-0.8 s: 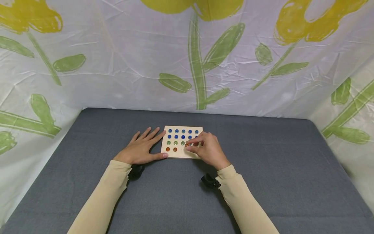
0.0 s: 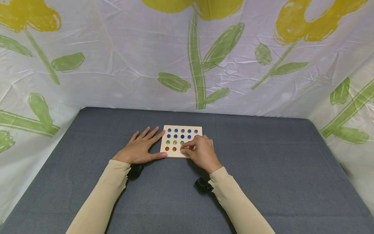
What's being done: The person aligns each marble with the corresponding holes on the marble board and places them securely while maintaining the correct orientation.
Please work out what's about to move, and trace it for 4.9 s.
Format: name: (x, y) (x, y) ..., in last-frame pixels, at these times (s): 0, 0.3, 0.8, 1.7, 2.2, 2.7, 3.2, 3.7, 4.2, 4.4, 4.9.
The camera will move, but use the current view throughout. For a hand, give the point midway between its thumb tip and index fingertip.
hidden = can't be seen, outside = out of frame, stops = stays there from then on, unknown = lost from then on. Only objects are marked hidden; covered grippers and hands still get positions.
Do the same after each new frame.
amber glass marble: hidden hidden hidden hidden (207, 143) (207, 143) (208, 142) (207, 142) (204, 140) (201, 142) (192, 146)
right hand: (178, 148) (177, 150) (178, 149) (202, 137) (207, 139) (204, 141) (203, 143) (204, 142) (200, 141) (197, 143) (189, 147)

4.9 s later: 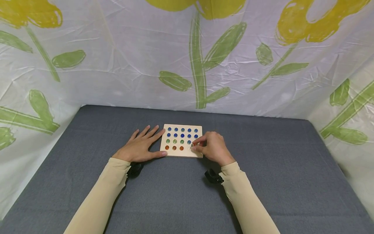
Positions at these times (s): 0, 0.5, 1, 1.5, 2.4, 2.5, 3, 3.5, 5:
right hand: (189, 146) (185, 150) (187, 148) (193, 144) (205, 145) (205, 146) (204, 151) (203, 151) unknown

